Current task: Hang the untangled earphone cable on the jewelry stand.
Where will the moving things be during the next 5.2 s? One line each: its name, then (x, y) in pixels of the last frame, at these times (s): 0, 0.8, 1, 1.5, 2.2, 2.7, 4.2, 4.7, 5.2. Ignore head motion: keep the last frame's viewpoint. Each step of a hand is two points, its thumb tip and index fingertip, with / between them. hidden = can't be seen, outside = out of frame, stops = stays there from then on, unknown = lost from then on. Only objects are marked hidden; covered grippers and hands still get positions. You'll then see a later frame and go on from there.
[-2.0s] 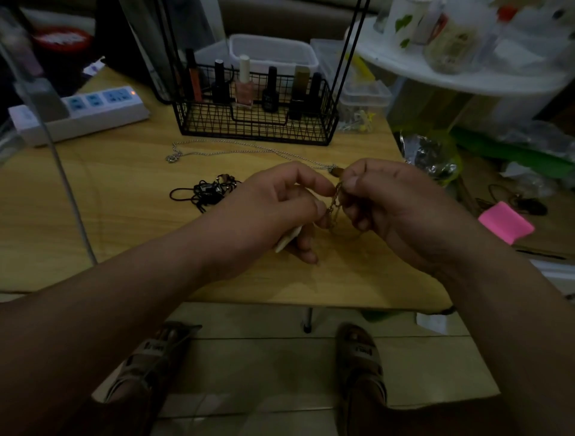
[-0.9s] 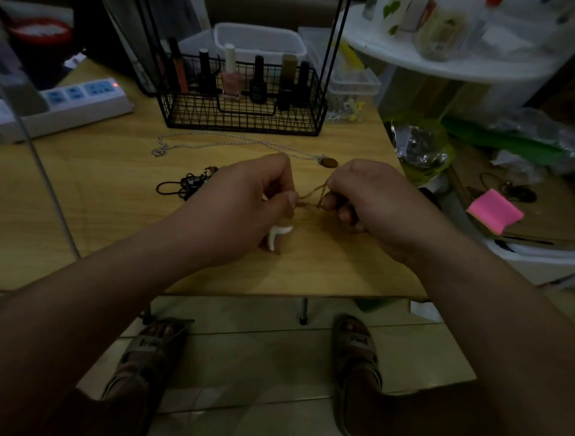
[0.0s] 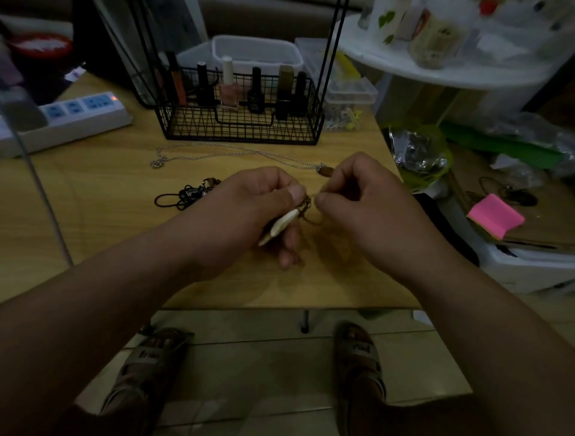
gold chain necklace with white starfish pendant: (302, 209) (290, 221) (298, 225) (297, 228) (296, 232) (298, 222) (304, 222) (303, 218) (296, 219)
left hand: (298, 191)/(299, 209) (297, 196)/(295, 207) (299, 204)/(298, 211) (294, 203)/(299, 218) (297, 216)/(295, 217) (295, 218)/(294, 223) (289, 218)/(294, 223) (298, 205)/(301, 214) (295, 201)/(299, 206)
right hand: (317, 196)/(327, 191) (306, 208)/(302, 219) (306, 212)/(307, 220) (305, 212)/(304, 213) (311, 218)/(308, 225) (300, 232)/(298, 211) (425, 115)/(441, 131) (325, 200)/(362, 197) (302, 215)/(334, 205)

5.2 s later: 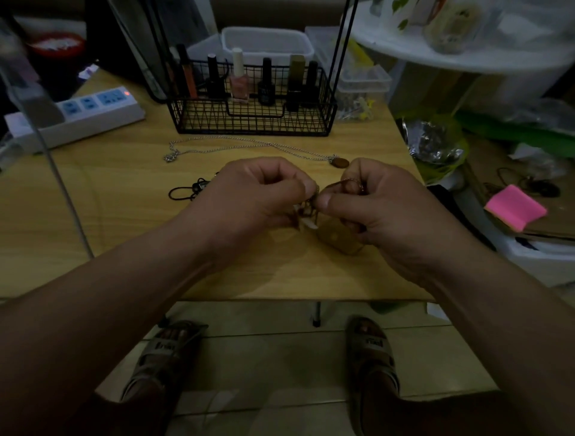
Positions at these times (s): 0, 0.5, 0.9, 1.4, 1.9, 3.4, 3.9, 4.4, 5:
gold chain necklace with white starfish pendant: (310, 209) (313, 224) (318, 221) (322, 215) (310, 209) (317, 194) (321, 186) (318, 179) (314, 180)
left hand: (308, 192)/(313, 196) (311, 202)/(308, 202) (310, 201)/(312, 204) (314, 210)/(318, 212) (296, 195)/(297, 196) (305, 180)/(324, 150) (310, 171)/(320, 166) (314, 175)/(319, 167) (312, 172)/(315, 168)
right hand: (316, 205)/(349, 195) (318, 210)/(312, 202) (321, 202)/(319, 209) (330, 192)/(329, 197) (325, 206)/(325, 205) (329, 176)/(327, 181) (330, 173)/(330, 179) (327, 174)/(329, 176) (324, 173)/(325, 171)

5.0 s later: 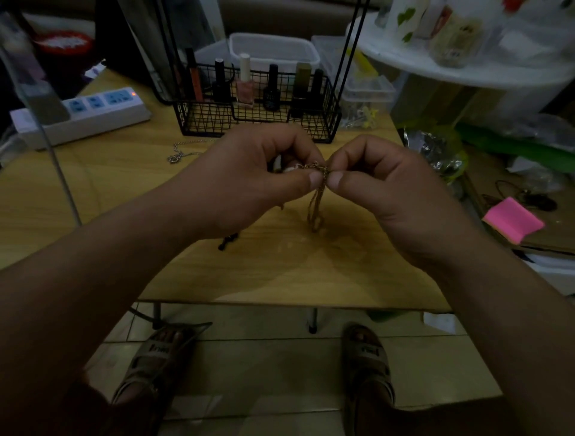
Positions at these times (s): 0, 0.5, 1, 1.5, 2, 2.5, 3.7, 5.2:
gold chain necklace with white starfish pendant: (319, 187) (317, 197) (316, 196) (322, 178) (311, 192) (316, 189) (316, 230) (308, 217)
left hand: (317, 179)/(320, 175) (309, 198)/(318, 180) (310, 190)/(310, 186) (315, 181)/(311, 179) (317, 181)/(316, 176) (306, 168)/(311, 173) (310, 196)/(312, 207) (315, 186)/(306, 200)
right hand: (329, 180)/(329, 179) (330, 197)/(339, 191) (330, 191)/(325, 160) (337, 166)/(332, 167) (326, 178)/(330, 179) (332, 173)/(335, 170) (323, 210)/(318, 220) (326, 205)/(317, 206)

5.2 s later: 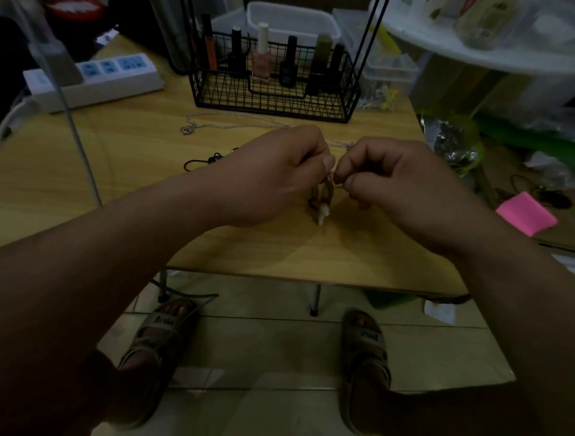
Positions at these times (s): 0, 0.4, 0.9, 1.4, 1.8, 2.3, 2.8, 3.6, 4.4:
gold chain necklace with white starfish pendant: (323, 193) (337, 182) (344, 179) (325, 165) (335, 161) (333, 166) (326, 167) (328, 153) (337, 146)
left hand: (332, 161)/(322, 176) (331, 147)/(331, 170) (343, 170)/(340, 169) (323, 164)/(322, 149) (334, 160)/(334, 152) (330, 151)/(326, 147) (326, 145)/(322, 144) (323, 127)/(321, 129) (330, 135)/(331, 135)
right hand: (343, 182)/(334, 181) (353, 155)/(353, 153) (363, 140)/(363, 139) (353, 152)/(354, 150) (352, 149)/(351, 149) (350, 151)/(350, 151) (345, 150)/(343, 150) (342, 142)/(344, 140) (371, 111)/(375, 106)

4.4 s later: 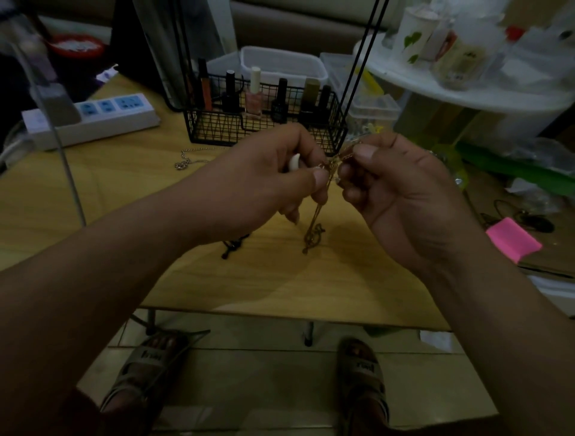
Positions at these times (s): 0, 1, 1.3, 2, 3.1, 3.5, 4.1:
gold chain necklace with white starfish pendant: (325, 187) (330, 195) (330, 186) (329, 176) (322, 189) (312, 210) (312, 219)
left hand: (318, 177)/(319, 177) (321, 173)/(329, 173) (321, 162)/(325, 166) (311, 157)/(310, 165) (301, 151)/(301, 157) (310, 165)/(308, 168) (304, 168)/(301, 173)
right hand: (356, 155)/(359, 152) (348, 179)/(341, 177) (352, 172)/(346, 168) (360, 164)/(359, 158) (352, 185)/(335, 186) (341, 202)/(331, 193) (331, 228)/(324, 220)

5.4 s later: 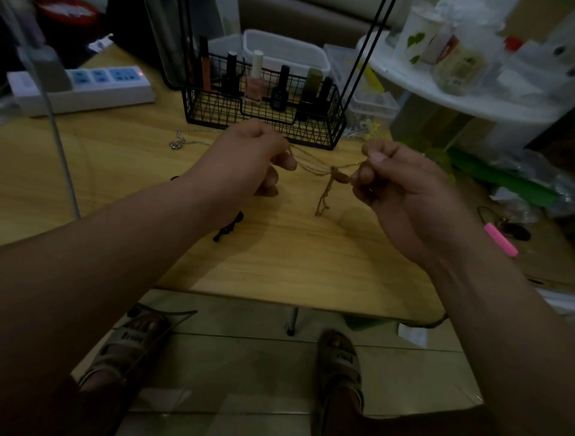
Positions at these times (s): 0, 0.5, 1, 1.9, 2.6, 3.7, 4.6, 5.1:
gold chain necklace with white starfish pendant: (331, 172) (340, 156) (349, 187) (342, 179) (327, 164) (279, 144) (270, 181) (276, 177)
left hand: (281, 144)/(287, 149) (291, 131)/(289, 131) (346, 190)/(354, 172) (308, 159)/(312, 186) (270, 113)/(259, 130) (189, 106)/(210, 114) (184, 153)/(195, 137) (192, 194)/(206, 174)
right hand: (369, 158)/(363, 152) (383, 124)/(377, 115) (364, 144)/(357, 106) (370, 174)/(366, 122) (386, 171)/(393, 187) (381, 136)/(374, 141) (354, 182)/(360, 181) (212, 227)/(225, 217)

